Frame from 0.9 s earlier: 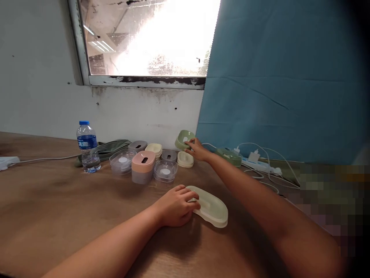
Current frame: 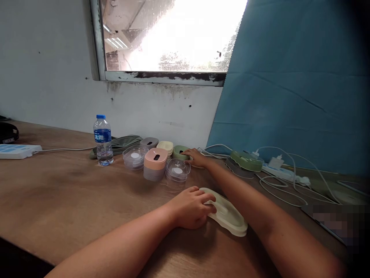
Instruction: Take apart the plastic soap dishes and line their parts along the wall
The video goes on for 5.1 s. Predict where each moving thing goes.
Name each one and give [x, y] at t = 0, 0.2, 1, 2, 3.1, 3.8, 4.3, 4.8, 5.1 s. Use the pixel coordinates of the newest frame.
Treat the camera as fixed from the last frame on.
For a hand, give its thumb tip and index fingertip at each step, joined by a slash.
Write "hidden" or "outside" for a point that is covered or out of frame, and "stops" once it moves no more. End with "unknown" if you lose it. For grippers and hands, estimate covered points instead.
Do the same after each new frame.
cream soap dish base: [224, 212] [224, 212] [226, 212] [210, 162] [200, 156] stops
green slotted soap dish insert: [246, 161] [246, 161] [246, 161] [246, 161] [243, 157] [231, 193] [234, 212] [233, 208] [233, 208]
clear soap dish lid: [247, 158] [247, 158] [247, 158] [247, 158] [244, 155] [231, 186] [236, 187] [252, 221] [251, 224]
cream soap dish base: hidden hidden hidden hidden hidden [228, 203] [233, 223] [233, 215] [232, 210]
left hand: [208, 216]/[215, 213] [207, 216]/[215, 213] [207, 214]/[214, 209] [190, 195]/[192, 195] [191, 196]/[192, 195] [198, 193]/[200, 187] [211, 215]/[216, 199] [213, 218]/[239, 226] [216, 233]/[237, 244]
right hand: [184, 162]/[180, 154] [183, 162]/[180, 155] [190, 162]/[186, 153] [214, 176]/[213, 174] [237, 158]/[247, 151] [239, 204]/[234, 183] [249, 210]/[240, 187] [255, 192]/[250, 189] [253, 192]/[247, 194]

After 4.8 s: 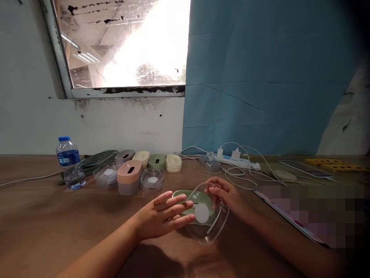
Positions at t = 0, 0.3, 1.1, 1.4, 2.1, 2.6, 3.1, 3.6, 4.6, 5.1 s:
green slotted soap dish insert: [194, 205] [194, 205] [193, 206] [192, 207] [191, 207] [194, 214] [192, 207] [189, 204] [160, 156] [161, 156]
clear soap dish lid: [203, 213] [203, 218] [154, 174] [154, 175] stops
cream soap dish base: [193, 211] [192, 207] [194, 209] [192, 210] [191, 211] [194, 217] [192, 211] [186, 227] [191, 206] [194, 205]
left hand: [175, 219]/[194, 220] [179, 232]/[195, 237] [152, 184]/[157, 182] [150, 183]/[156, 181] [153, 187]/[155, 174] [177, 235]/[192, 225] [180, 230]/[190, 223] [179, 226]/[190, 214] [163, 161]/[162, 159] [164, 160]/[162, 158]
right hand: [208, 187]/[207, 184] [207, 187]/[205, 189] [209, 203]/[207, 206] [208, 205]/[207, 207] [207, 224]/[196, 205] [210, 233]/[200, 212] [207, 223]/[199, 207] [205, 218]/[197, 195] [205, 214]/[196, 208] [211, 206]/[198, 204]

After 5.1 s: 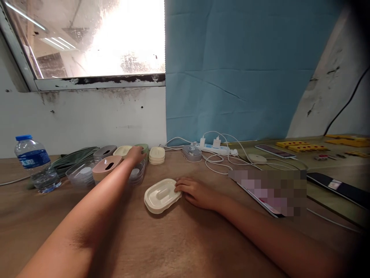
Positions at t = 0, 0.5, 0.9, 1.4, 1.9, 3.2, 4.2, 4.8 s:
cream soap dish base: [162, 195] [179, 184] [164, 159] [148, 154] [148, 154] [152, 152] stops
gray slotted soap dish insert: [192, 154] [192, 154] [192, 154] [192, 154] [192, 154] [187, 160] [158, 202] [153, 188]
clear soap dish lid: [192, 151] [192, 151] [192, 151] [192, 151] [192, 151] [188, 156] [159, 194] [153, 181]
cream soap dish base: hidden hidden hidden hidden hidden [184, 168] [165, 176] [163, 207]
left hand: [145, 154]/[144, 152] [151, 200]/[156, 196] [146, 202]/[151, 199] [145, 203]/[150, 200] [145, 204]/[150, 201] [144, 203]/[150, 200] [151, 217]/[152, 182] [147, 202]/[144, 173]
right hand: [187, 194]/[175, 193] [197, 196]/[184, 190] [174, 166]/[172, 163] [151, 160]/[152, 153] [153, 156]/[154, 154] [189, 164]/[190, 158] [179, 206]/[171, 186] [175, 220]/[168, 176]

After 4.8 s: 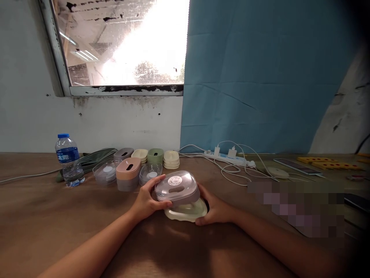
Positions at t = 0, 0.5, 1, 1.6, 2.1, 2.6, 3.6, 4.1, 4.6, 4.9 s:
gray slotted soap dish insert: [177, 191] [183, 203] [185, 206] [185, 208] [185, 208] [184, 208] [183, 204] [183, 205] [198, 172] [202, 169]
clear soap dish lid: [176, 185] [183, 197] [185, 198] [193, 195] [154, 165] [150, 170] stops
cream soap dish base: [186, 211] [183, 219] [184, 211] [184, 210] [184, 210] [183, 209] [182, 205] [181, 206] [181, 208] [181, 211]
left hand: [170, 204]/[165, 176] [177, 215]/[175, 185] [177, 225]/[172, 184] [171, 208]/[187, 203] [150, 180]/[157, 174] [152, 187]/[156, 174] [170, 230]/[179, 192] [169, 234]/[172, 183] [167, 229]/[173, 190] [162, 224]/[174, 213]
right hand: [198, 225]/[188, 181] [200, 219]/[190, 180] [201, 213]/[189, 190] [200, 185]/[199, 178] [204, 184]/[203, 181] [199, 219]/[187, 194] [198, 223]/[186, 200] [198, 223]/[189, 205] [207, 185]/[201, 178] [209, 176]/[198, 171]

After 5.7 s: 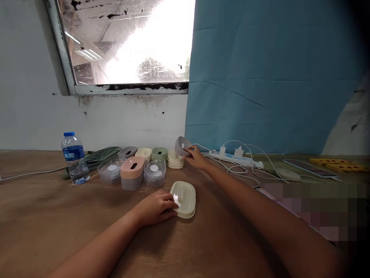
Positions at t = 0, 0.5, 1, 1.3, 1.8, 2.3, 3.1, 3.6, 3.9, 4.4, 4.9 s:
gray slotted soap dish insert: [183, 147] [177, 149] [211, 147] [205, 180] [181, 183] [175, 176] stops
cream soap dish base: [183, 198] [181, 194] [180, 151] [179, 152] stops
left hand: [177, 215]/[179, 210] [179, 210]/[180, 208] [178, 158]/[179, 161] [174, 155]/[176, 157] [174, 156]/[177, 153] [179, 212]/[181, 212] [171, 211]/[163, 219] [171, 214]/[161, 220] stops
right hand: [184, 158]/[183, 150] [177, 156]/[176, 150] [212, 160]/[210, 150] [216, 198]/[207, 184] [187, 199]/[182, 185] [180, 189]/[177, 176] [204, 208]/[215, 217] [205, 210]/[218, 218] stops

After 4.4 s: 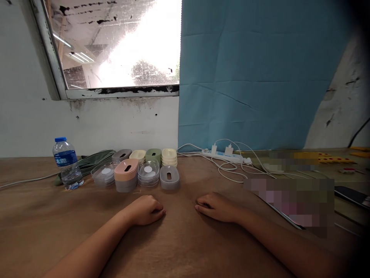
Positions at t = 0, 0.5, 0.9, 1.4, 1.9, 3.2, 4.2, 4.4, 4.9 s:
gray slotted soap dish insert: [169, 177] [169, 177] [169, 177] [169, 177] [169, 177] [169, 177] [169, 177] [168, 176] [180, 177]
cream soap dish base: [169, 154] [169, 154] [169, 154] [169, 154] [169, 154] [167, 154] [173, 210] [174, 209] [179, 208]
left hand: [164, 212]/[154, 219] [164, 212]/[154, 219] [163, 212]/[153, 219] [163, 211]/[153, 218] [163, 212]/[153, 219] [163, 212]/[154, 218] [161, 223]/[166, 210] [162, 224]/[167, 210] [160, 198]/[162, 192]
right hand: [197, 206]/[208, 213] [196, 207]/[208, 213] [197, 207]/[208, 213] [196, 207]/[208, 213] [197, 207]/[208, 213] [163, 156]/[164, 153] [180, 192]/[176, 187] [164, 186]/[169, 179] [190, 194]/[183, 182]

